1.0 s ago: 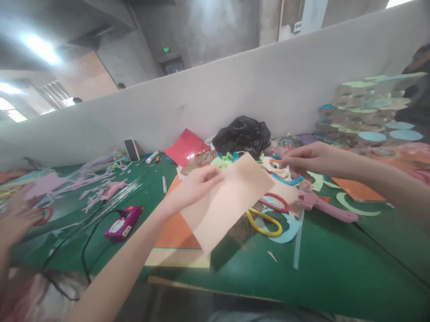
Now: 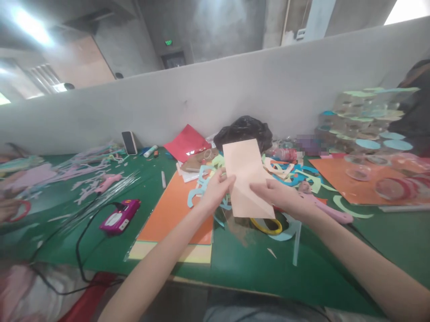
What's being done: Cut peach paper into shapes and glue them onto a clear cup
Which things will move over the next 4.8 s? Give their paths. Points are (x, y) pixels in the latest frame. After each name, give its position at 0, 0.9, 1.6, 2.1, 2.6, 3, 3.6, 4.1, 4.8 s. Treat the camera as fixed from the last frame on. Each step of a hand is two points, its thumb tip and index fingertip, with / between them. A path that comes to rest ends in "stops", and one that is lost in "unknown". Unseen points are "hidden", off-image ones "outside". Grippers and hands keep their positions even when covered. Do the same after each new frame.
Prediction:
peach paper sheet: (247, 178) (248, 175) (240, 162) (251, 168) (238, 161) (244, 167) (242, 158) (215, 155) (202, 155)
scissors with yellow and red handles: (262, 221) (262, 221) (262, 221) (262, 221) (262, 221) (262, 221) (262, 221) (262, 221) (259, 204)
left hand: (237, 174)/(233, 171) (239, 174)/(234, 179) (243, 179)/(240, 184) (230, 168)/(239, 178) (207, 156)/(212, 157) (219, 164)/(223, 162) (213, 161)/(212, 164) (216, 164)/(214, 169) (203, 159)/(199, 153)

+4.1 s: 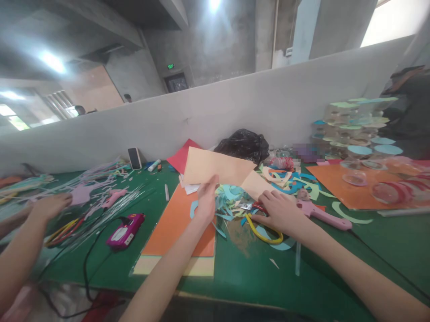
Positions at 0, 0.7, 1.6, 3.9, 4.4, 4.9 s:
peach paper sheet: (216, 167) (205, 168) (209, 165) (241, 185) (225, 175) (220, 176)
scissors with yellow and red handles: (256, 218) (256, 212) (273, 189) hidden hidden (280, 190)
left hand: (218, 176)/(216, 181) (205, 171)/(202, 166) (208, 172)/(206, 167) (232, 185)/(233, 187) (222, 177)/(224, 176) (214, 176)/(215, 176)
right hand: (254, 214)/(262, 204) (257, 212)/(259, 202) (262, 182)/(265, 197) unknown

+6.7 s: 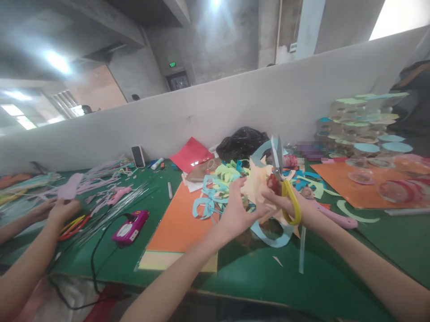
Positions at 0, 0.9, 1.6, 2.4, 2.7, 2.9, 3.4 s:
peach paper sheet: (257, 183) (251, 201) (253, 202) (254, 203) (252, 201) (255, 200) (259, 214)
curved light blue paper scrap: (264, 149) (253, 155) (237, 140) (206, 153) (202, 160) hidden hidden
left hand: (267, 209)/(247, 179) (243, 166)/(237, 154) (235, 130)/(237, 136) (204, 148)/(206, 153) (202, 155)/(203, 160) (221, 158)/(220, 157) (269, 166)/(275, 167)
right hand: (260, 192)/(266, 190) (261, 197)/(269, 194) (265, 202)/(274, 199) (266, 197)/(273, 196) (269, 195)/(275, 195) (270, 194)/(272, 193) (270, 200)/(269, 197)

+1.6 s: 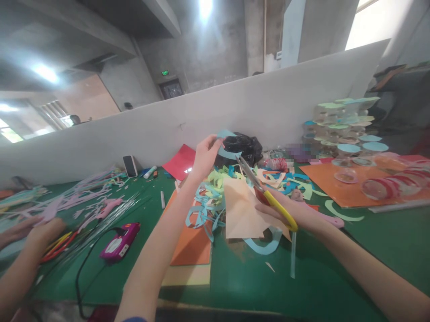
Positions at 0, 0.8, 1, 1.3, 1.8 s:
peach paper sheet: (243, 209) (245, 210) (243, 207) (246, 207) (250, 221)
scissors with yellow and red handles: (263, 191) (265, 190) (269, 186) (269, 186) (272, 188)
curved light blue paper scrap: (225, 148) (198, 161) (194, 167) hidden hidden
left hand: (223, 138)/(225, 144) (195, 156)/(198, 161) (194, 163)/(196, 168) (213, 165)/(212, 164) (256, 172)/(263, 173)
right hand: (254, 209)/(264, 205) (255, 203)/(263, 202) (259, 201)/(265, 200) (259, 200)/(262, 198) (260, 206)/(259, 202)

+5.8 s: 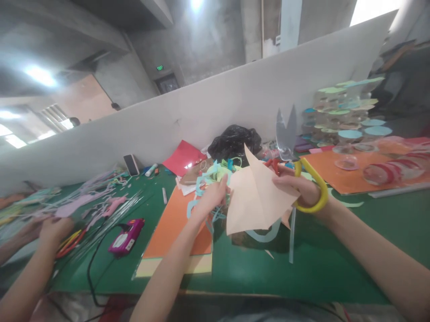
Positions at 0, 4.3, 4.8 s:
peach paper sheet: (259, 195) (216, 168) (218, 170)
scissors with yellow and red handles: (294, 168) (258, 196) (256, 195)
right hand: (271, 179)/(268, 176) (244, 201)/(262, 209) (243, 199)/(259, 207)

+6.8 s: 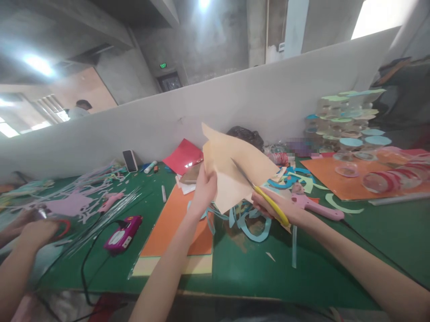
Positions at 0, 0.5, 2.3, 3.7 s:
peach paper sheet: (235, 168) (239, 165) (239, 167) (249, 165)

